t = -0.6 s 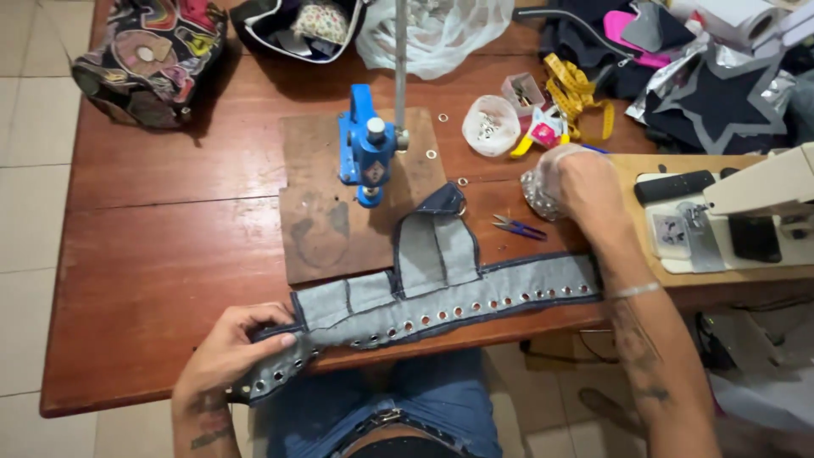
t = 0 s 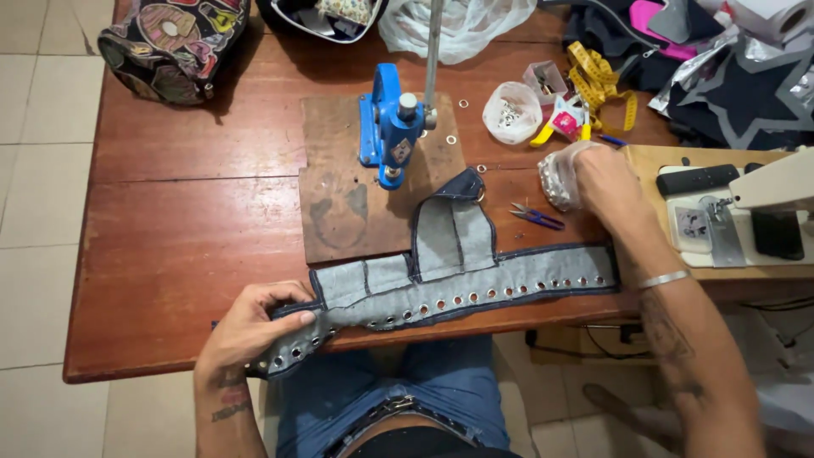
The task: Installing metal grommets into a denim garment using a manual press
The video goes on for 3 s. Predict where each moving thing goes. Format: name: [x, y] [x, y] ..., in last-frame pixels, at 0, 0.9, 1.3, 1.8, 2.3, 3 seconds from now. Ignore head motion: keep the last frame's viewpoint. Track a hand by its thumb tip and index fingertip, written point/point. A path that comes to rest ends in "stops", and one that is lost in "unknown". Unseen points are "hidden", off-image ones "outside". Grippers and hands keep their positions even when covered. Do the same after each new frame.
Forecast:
denim garment with grommets: [439, 286] [417, 291] [414, 298] [416, 293] [451, 265] [419, 204]
small metal grommet: hidden [413, 175] [386, 173] [381, 175] [381, 175] hidden
left hand: [315, 317]/[314, 315] [314, 319]/[311, 316] [313, 321]/[311, 319] [376, 296]/[371, 291] [410, 251]/[409, 248] [374, 170]/[368, 180]
right hand: [576, 169]/[578, 174] [402, 184]/[415, 163] [379, 182]/[396, 169] [404, 274]/[400, 259] [436, 237]/[434, 223] [394, 154]/[392, 160]

